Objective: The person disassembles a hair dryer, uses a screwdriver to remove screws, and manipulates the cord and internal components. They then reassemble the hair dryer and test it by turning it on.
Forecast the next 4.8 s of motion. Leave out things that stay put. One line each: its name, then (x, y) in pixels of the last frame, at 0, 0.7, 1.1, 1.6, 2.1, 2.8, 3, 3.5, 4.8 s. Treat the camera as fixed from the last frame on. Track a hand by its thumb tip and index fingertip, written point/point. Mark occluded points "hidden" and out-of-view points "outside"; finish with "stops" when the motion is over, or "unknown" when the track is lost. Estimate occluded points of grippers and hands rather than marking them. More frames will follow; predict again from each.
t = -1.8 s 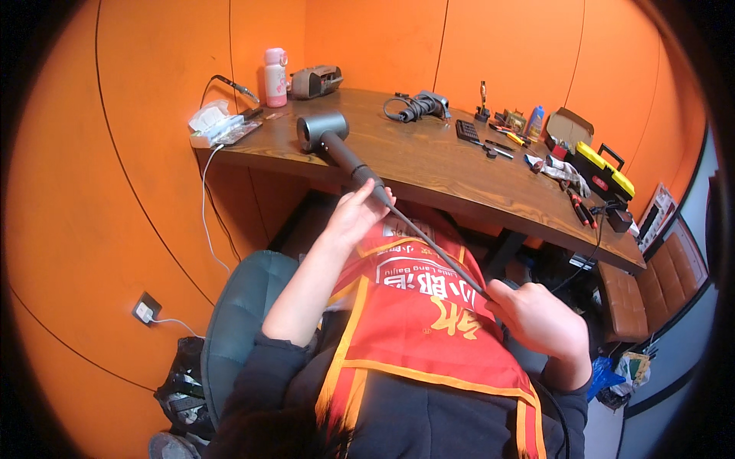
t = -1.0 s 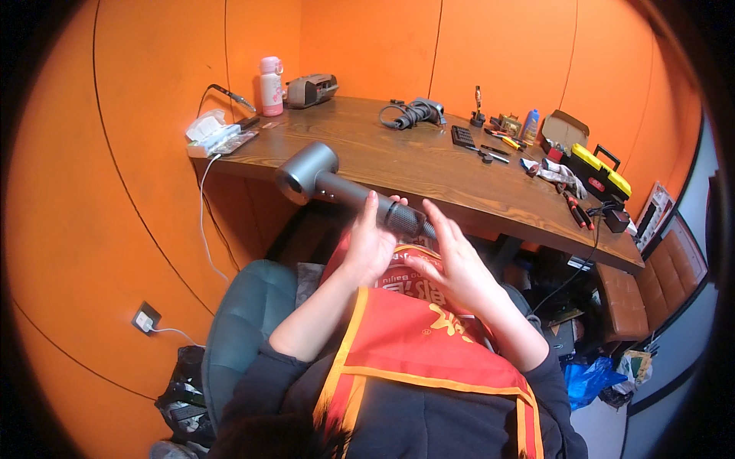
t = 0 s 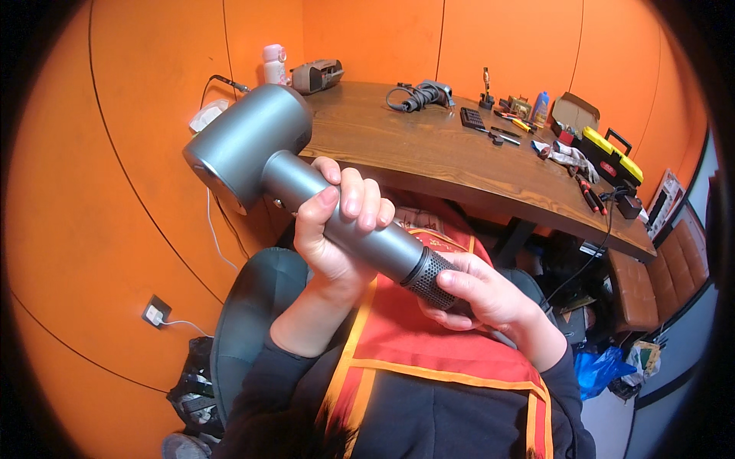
dark gray hair dryer with cord: (301, 186) (298, 185) (275, 195) (258, 196) (244, 200) (274, 206) (282, 208) (280, 207) (231, 224)
perforated mesh filter cover: (434, 278) (443, 276) (457, 305) hidden hidden hidden hidden hidden hidden
shiny inner filter sleeve: hidden (405, 249) (377, 237) (396, 246) (445, 286) (441, 334) (441, 336) (441, 335) (396, 282)
left hand: (321, 189)/(326, 181) (314, 169)/(318, 179) (275, 166)/(283, 178) (281, 175)/(287, 188) (228, 170)/(236, 184) (243, 175)/(256, 190) (254, 175)/(266, 189) (254, 174)/(266, 188) (250, 219)/(250, 203)
right hand: (436, 274)/(423, 293) (426, 294)/(438, 249) (440, 321)/(457, 275) (388, 276)/(393, 244) (429, 306)/(443, 252) (413, 353)/(435, 283) (413, 355)/(436, 288) (414, 354)/(435, 287) (381, 313)/(388, 256)

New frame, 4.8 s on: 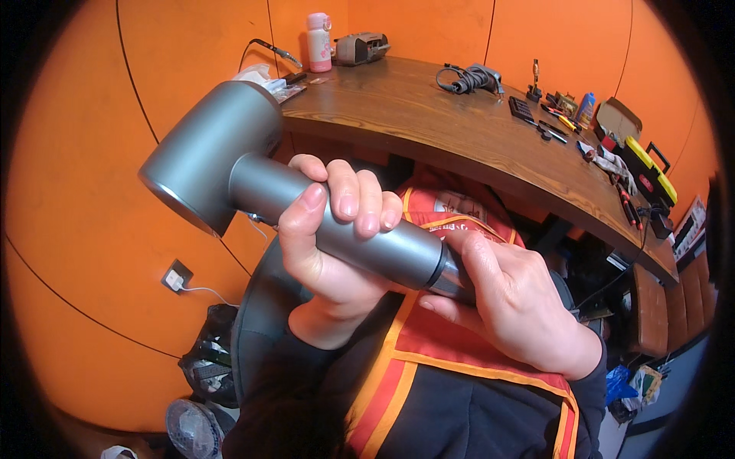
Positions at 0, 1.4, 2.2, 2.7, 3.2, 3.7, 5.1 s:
dark gray hair dryer with cord: (281, 193) (294, 193) (303, 178) (316, 180) (274, 194) (252, 199) (296, 217)
perforated mesh filter cover: hidden hidden hidden hidden hidden (552, 311) (475, 265)
shiny inner filter sleeve: (454, 273) (449, 264) (401, 222) (419, 220) (413, 213) (347, 193) hidden
left hand: (305, 188)/(308, 169) (314, 185)/(319, 178) (288, 145)/(298, 157) (307, 147)/(317, 161) (262, 162)/(277, 173) (222, 173)/(231, 180) (318, 207)/(322, 194)
right hand: (432, 304)/(449, 244) (445, 283)/(453, 235) (515, 297)/(518, 264) (532, 285)/(535, 255) (522, 268)/(520, 233) (549, 329)/(546, 293) (470, 298)/(481, 232)

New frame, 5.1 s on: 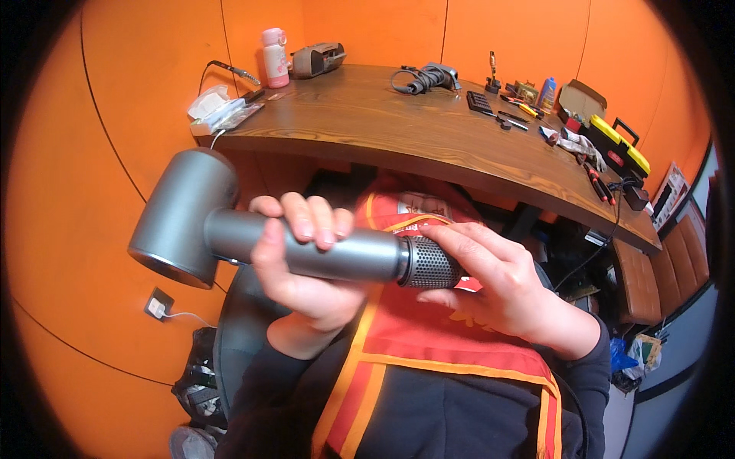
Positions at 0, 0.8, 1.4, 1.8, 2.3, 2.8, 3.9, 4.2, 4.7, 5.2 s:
dark gray hair dryer with cord: (247, 235) (265, 215) (306, 196) (303, 196) (298, 196) (296, 193) (234, 200) (273, 163) (292, 174) (297, 178)
perforated mesh filter cover: (431, 263) (430, 260) (431, 274) (431, 274) (444, 276) (458, 273) hidden hidden hidden hidden
shiny inner filter sleeve: hidden hidden (389, 245) (392, 246) (396, 247) (412, 252) (469, 272) (513, 382) (439, 410) (433, 412)
left hand: (266, 224)/(269, 211) (283, 204)/(288, 197) (302, 167)/(309, 179) unknown
right hand: (432, 295)/(431, 230) (418, 298)/(419, 228) (424, 305)/(420, 232) (423, 306)/(423, 233) (429, 300)/(437, 239) (432, 298)/(434, 230) (463, 298)/(476, 263) (482, 411)/(515, 341) (434, 434)/(438, 386) (432, 431)/(431, 384)

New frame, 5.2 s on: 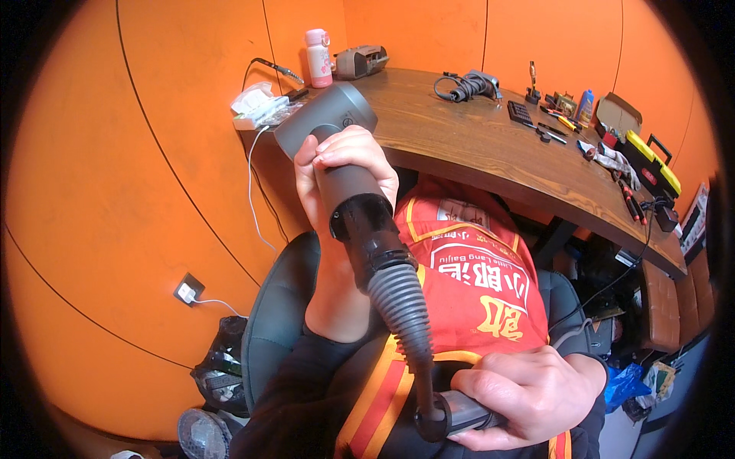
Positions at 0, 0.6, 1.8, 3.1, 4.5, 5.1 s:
dark gray hair dryer with cord: (347, 178) (348, 178) (318, 170) (423, 197) (365, 166) (385, 160)
perforated mesh filter cover: hidden hidden hidden (521, 243) (446, 200) (402, 180)
shiny inner filter sleeve: (456, 414) (448, 414) (485, 264) hidden hidden hidden
left hand: (302, 138)/(321, 153) (308, 135)/(329, 149) (332, 158)/(340, 157) (470, 214)/(477, 201) (412, 179)/(409, 171) (365, 125)/(391, 144)
right hand: (451, 433)/(457, 387) (448, 430)/(451, 390) (475, 286)/(493, 258) (544, 206)/(531, 161) (449, 169)/(449, 151) (482, 209)/(479, 212)

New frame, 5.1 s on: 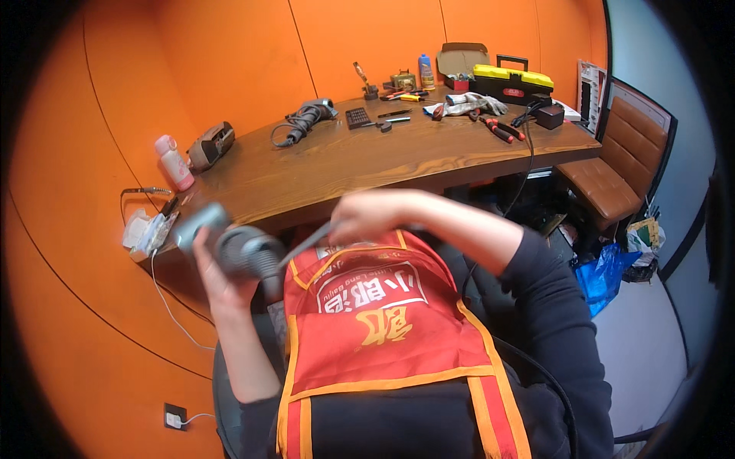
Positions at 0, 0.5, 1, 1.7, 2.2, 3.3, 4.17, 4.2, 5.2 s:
dark gray hair dryer with cord: (230, 244) (250, 114) (307, 100) (301, 103) (289, 87) (283, 82) (284, 83) (283, 82) (293, 83)
perforated mesh filter cover: (253, 252) (342, 207) (393, 184) (364, 164) (318, 100) hidden (387, 119) (385, 120) (381, 149)
left hand: (201, 226)/(230, 228) (281, 79)/(296, 90) (326, 105)/(329, 118) (316, 123)/(325, 129) (274, 92)/(297, 91) (299, 87)/(309, 94) (300, 82)/(309, 87) (302, 84)/(309, 87) (314, 89)/(315, 98)
right hand: (332, 236)/(336, 238) (330, 122)/(333, 115) (358, 89)/(368, 98) (351, 111)/(348, 118) (333, 141)/(325, 144) (328, 78)/(324, 85) (334, 76)/(339, 82) (332, 73)/(336, 80) (332, 90)/(344, 97)

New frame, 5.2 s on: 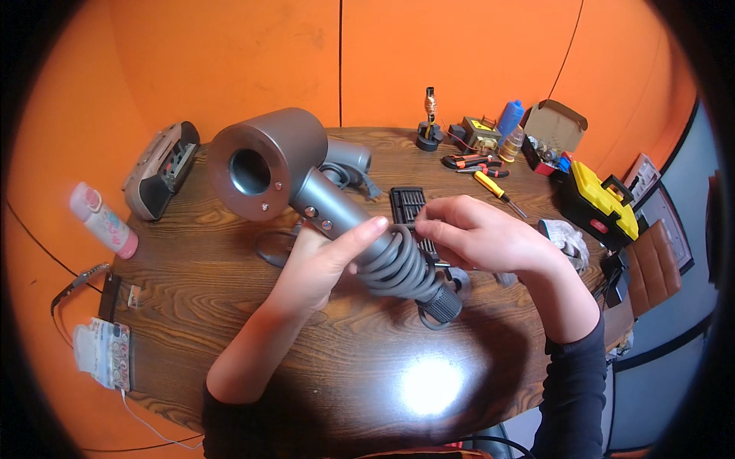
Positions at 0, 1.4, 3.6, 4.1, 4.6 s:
dark gray hair dryer with cord: (333, 212) (556, 179) (546, 182) stops
perforated mesh filter cover: (441, 303) hidden (567, 233) stops
left hand: (378, 220)/(370, 223) (302, 288)/(303, 268) (298, 265)/(285, 242) (295, 268)/(284, 242) (299, 272)/(288, 248)
right hand: (416, 232)/(431, 248) (559, 218)/(574, 200) unknown

